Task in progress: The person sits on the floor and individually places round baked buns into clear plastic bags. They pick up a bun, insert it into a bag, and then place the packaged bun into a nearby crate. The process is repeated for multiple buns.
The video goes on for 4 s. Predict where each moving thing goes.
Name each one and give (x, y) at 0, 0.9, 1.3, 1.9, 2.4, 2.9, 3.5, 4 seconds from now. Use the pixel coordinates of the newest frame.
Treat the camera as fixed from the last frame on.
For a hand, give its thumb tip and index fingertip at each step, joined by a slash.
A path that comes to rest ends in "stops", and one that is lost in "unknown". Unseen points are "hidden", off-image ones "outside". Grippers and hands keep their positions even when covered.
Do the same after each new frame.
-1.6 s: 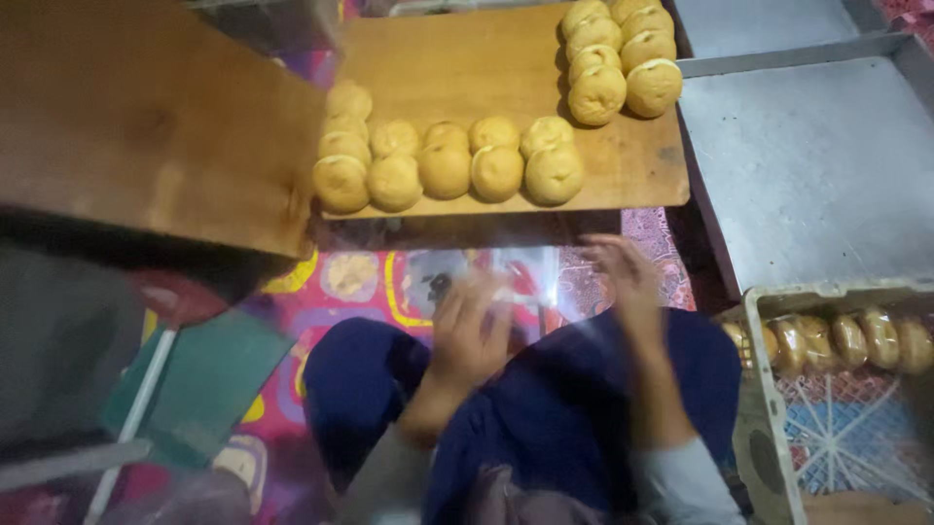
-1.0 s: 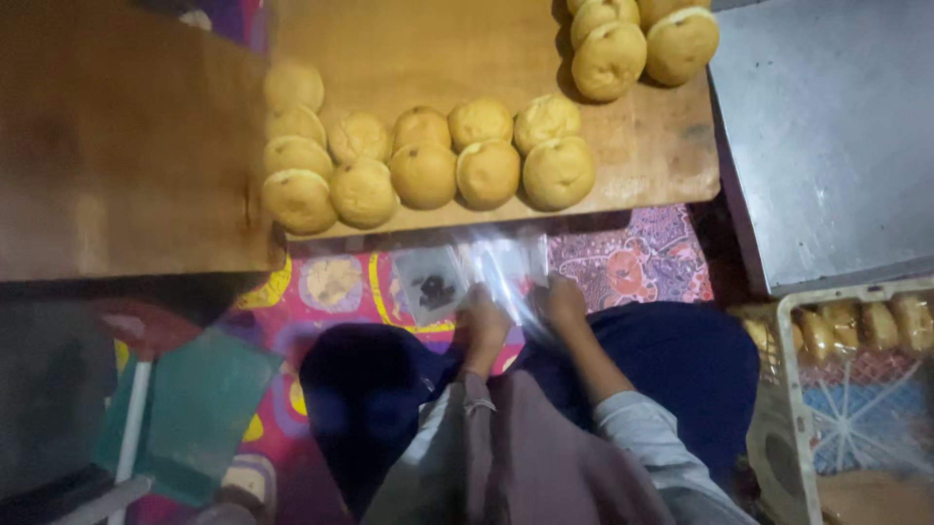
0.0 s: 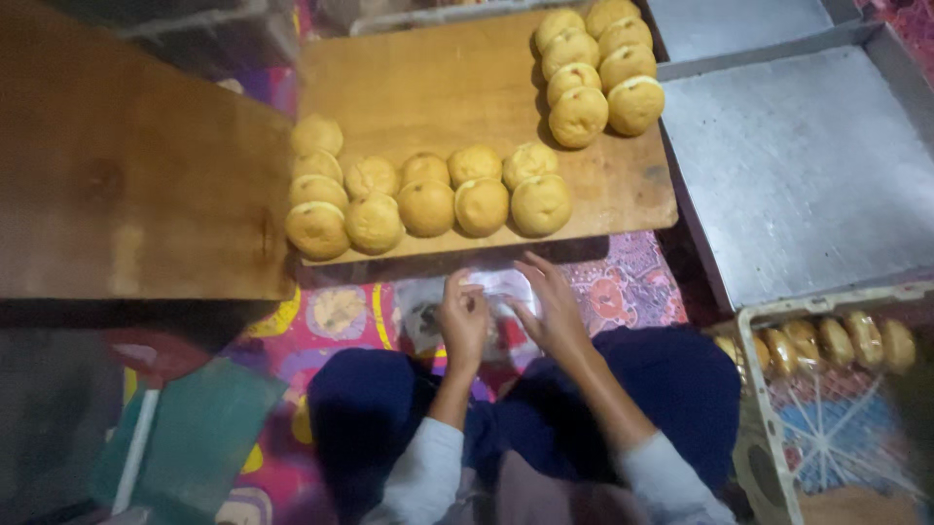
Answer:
round baked bun: (578, 117) (557, 140) (494, 260) (461, 307) (471, 289) (445, 294) (427, 301) (349, 488)
clear plastic bag with red logo: (496, 299) (433, 218) (463, 234) (447, 254) (443, 245) (444, 266) (440, 285) (369, 463)
left hand: (480, 288)/(469, 270) (394, 205)/(420, 190) (426, 229)/(438, 197) (379, 274)/(435, 225) (456, 271)/(463, 240) (469, 311)/(459, 268) (477, 328)/(470, 317) (330, 439)/(348, 424)
right hand: (516, 308)/(526, 278) (569, 157)/(572, 108) (514, 273)/(523, 240) (471, 318)/(489, 260) (468, 304)/(497, 254) (458, 302)/(474, 250) (448, 312)/(456, 265) (374, 460)/(377, 451)

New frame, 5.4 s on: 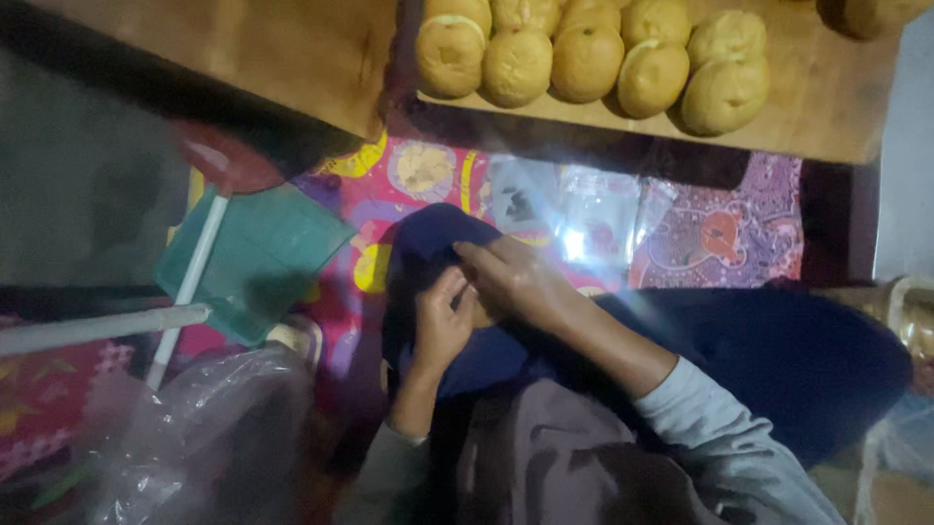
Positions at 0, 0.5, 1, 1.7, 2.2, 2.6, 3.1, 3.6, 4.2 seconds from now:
round baked bun: (479, 303) (502, 303) (501, 315) (486, 286) (685, 229) (716, 242) stops
round baked bun: outside outside outside outside outside outside outside outside (857, 127)
clear plastic bag with red logo: (479, 303) (499, 306) (496, 323) (476, 290) (675, 232) (704, 249) stops
clear plastic bag with red logo: hidden hidden hidden hidden (603, 225) (622, 217) (631, 206) (628, 89) (597, 93)
left hand: (473, 285)/(470, 271) (471, 308)/(461, 284) (473, 292)/(478, 292) (429, 292)/(431, 301) (601, 214)/(595, 191) (630, 214)/(630, 207) (623, 187)/(623, 171) (632, 63)/(623, 55) (556, 65)/(593, 58)
right hand: (486, 287)/(467, 256) (503, 312)/(497, 260) (528, 276)/(508, 263) (504, 284)/(511, 282) (700, 219)/(695, 224) (638, 213)/(643, 203) (690, 213)/(696, 183) outside/(779, 1) (862, 140)/(870, 91)

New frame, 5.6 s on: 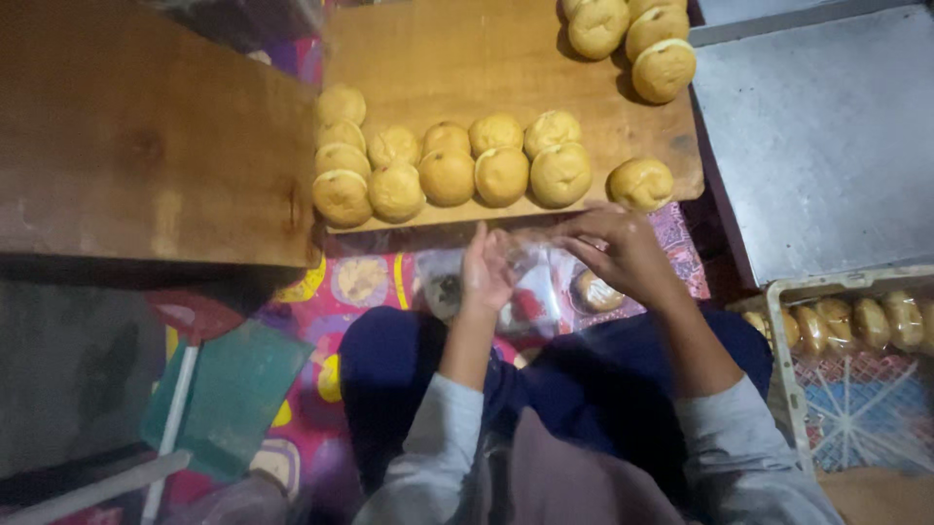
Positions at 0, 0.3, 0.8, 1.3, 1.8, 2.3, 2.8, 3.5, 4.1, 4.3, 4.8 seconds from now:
round baked bun: (641, 185) (641, 185) (641, 185) (641, 185) (636, 255) (559, 246) (575, 303) (602, 262) (595, 255) (571, 268) (507, 281)
clear plastic bag with red logo: (522, 251) (523, 274) (554, 277) (579, 255) (536, 221) (530, 202) (537, 259) (667, 261) (630, 263) (589, 272) (513, 282)
left hand: (479, 225)/(498, 236) (511, 271)/(513, 260) (513, 253)/(506, 242) (526, 204)/(526, 195) (491, 207)/(502, 198) (509, 220)/(547, 204) (467, 225)/(502, 199) (520, 236)/(564, 217) (565, 299)/(551, 285) (566, 309)/(563, 302) (548, 351)/(524, 315)
right hand: (567, 252)/(573, 226) (543, 280)/(544, 271) (570, 290)/(563, 273) (562, 283)/(550, 260) (614, 277)/(636, 236) (551, 281)/(585, 222) (570, 326)/(560, 271) (568, 296)/(602, 246) (555, 289)/(576, 244) (542, 295)/(555, 250) (508, 303)/(508, 258)

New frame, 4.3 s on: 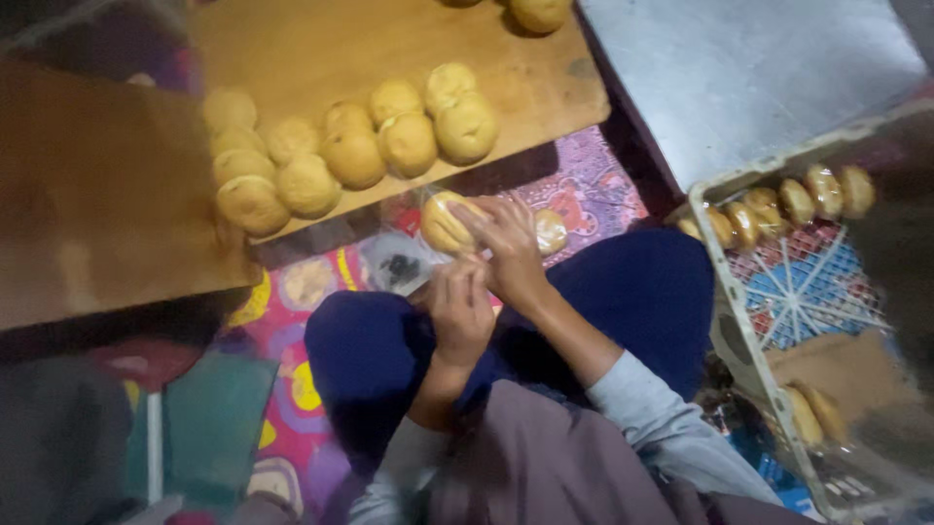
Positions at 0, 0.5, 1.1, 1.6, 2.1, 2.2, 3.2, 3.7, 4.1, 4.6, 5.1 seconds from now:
round baked bun: (451, 222) (403, 249) (376, 400) (385, 387) (395, 380) (399, 384) (483, 295) (581, 209) stops
round baked bun: hidden hidden hidden hidden hidden hidden hidden hidden hidden outside (471, 27)
clear plastic bag with red logo: (441, 222) (407, 246) (384, 396) (392, 386) (402, 381) (405, 386) (482, 298) (581, 209) stops
clear plastic bag with red logo: hidden hidden (468, 254) (468, 254) (468, 254) (468, 254) (468, 254) (473, 242) (441, 221) (357, 139) (352, 143)
left hand: (478, 263)/(475, 257) (471, 309)/(438, 280) (351, 375)/(358, 367) (372, 376)/(360, 361) (335, 401)/(333, 380) (329, 403)/(322, 386) (460, 308)/(455, 304) (479, 249)/(479, 242) (442, 213)/(429, 204) (341, 127)/(336, 125) (319, 135)/(331, 119)
right hand: (458, 255)/(454, 207) (431, 272)/(416, 227) (368, 383)/(385, 378) (374, 364)/(345, 350) (403, 378)/(389, 356) (401, 373)/(387, 358) (488, 275)/(478, 266) (495, 227)/(509, 189) (463, 224)/(450, 196) outside (472, 46)/outside

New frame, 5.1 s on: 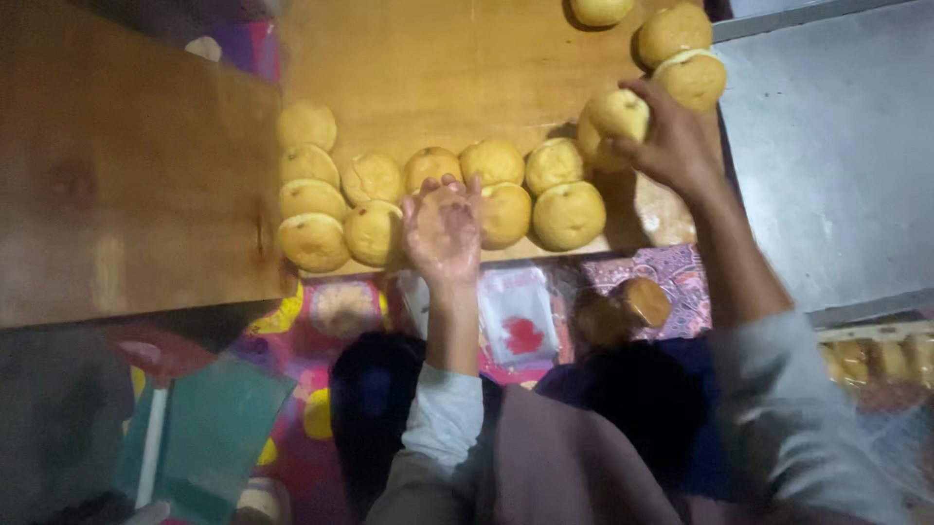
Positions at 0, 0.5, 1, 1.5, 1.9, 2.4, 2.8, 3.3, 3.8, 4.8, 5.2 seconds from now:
round baked bun: (613, 127) (542, 313) (536, 335) (570, 322) (620, 330) (630, 335) (640, 357) (687, 409) (599, 406) (508, 348) (485, 345)
clear plastic bag with red logo: (445, 222) (493, 274) (501, 289) (561, 305) (623, 323) (626, 336) (638, 358) (657, 379) (558, 374) (505, 350) (484, 350)
left hand: (409, 200)/(427, 187) (446, 257)/(466, 224) (463, 279)/(474, 249) (506, 262)/(541, 245) (575, 285)/(595, 255) (608, 298)/(632, 290) (623, 313)/(651, 307) (646, 367)/(652, 322) (490, 363)/(525, 308) (545, 413)/(550, 410) (509, 402)/(494, 361)
right hand: (604, 144)/(623, 76) (537, 356)/(579, 267) (528, 401)/(579, 334) (583, 391)/(640, 333) (632, 395)/(695, 332) outside outside (659, 468)/(748, 419) (587, 432)/(630, 396) (528, 371)/(532, 335) (489, 374)/(511, 338)

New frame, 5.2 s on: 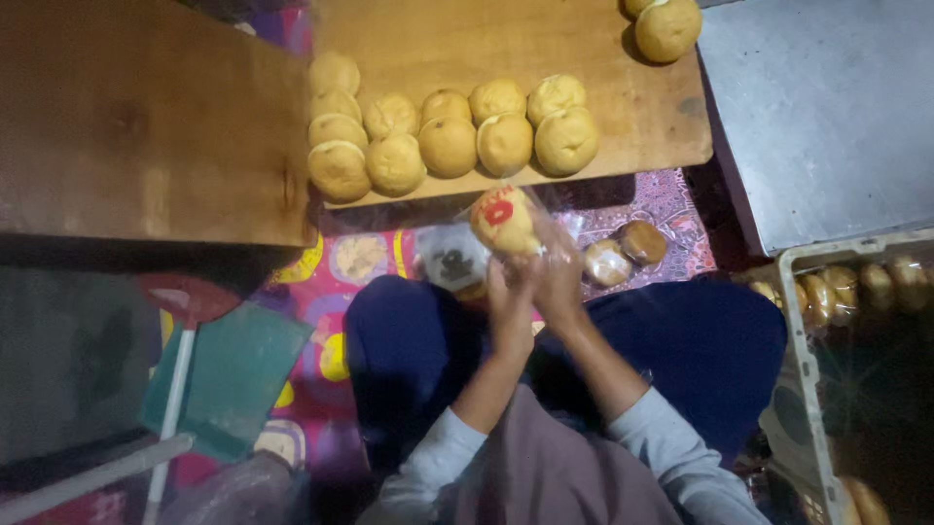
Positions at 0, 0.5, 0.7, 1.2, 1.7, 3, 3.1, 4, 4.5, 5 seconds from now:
round baked bun: (641, 242) (641, 242) (641, 242) (641, 242) (641, 242) (656, 233) (646, 247) (626, 247) (629, 247) (614, 241)
round baked bun: (505, 220) (440, 291) (410, 379) (408, 393) (425, 387) (614, 266) (623, 263) (623, 267) (625, 264) (613, 254)
clear plastic bag with red logo: (641, 242) (641, 242) (641, 242) (641, 242) (641, 242) (656, 235) (646, 247) (623, 249) (626, 249) (611, 243)
clear plastic bag with red logo: (505, 219) (436, 288) (412, 367) (408, 393) (426, 391) (612, 262) (621, 260) (623, 269) (623, 264) (610, 254)
left hand: (528, 265)/(513, 243) (464, 337)/(456, 317) (382, 356)/(394, 350) (388, 372)/(388, 363) (373, 373)/(376, 358) (621, 257)/(614, 233) (630, 252)/(623, 233) (535, 255)/(513, 252) (504, 246)/(481, 237) (578, 261)/(579, 249)
right hand: (509, 249)/(528, 211) (455, 313)/(451, 276) (409, 365)/(426, 354) (404, 360)/(383, 341) (435, 368)/(421, 357) (670, 216)/(658, 221) (659, 226)/(648, 230) (644, 248)/(629, 246) (647, 238)/(629, 234) (633, 232)/(615, 232)

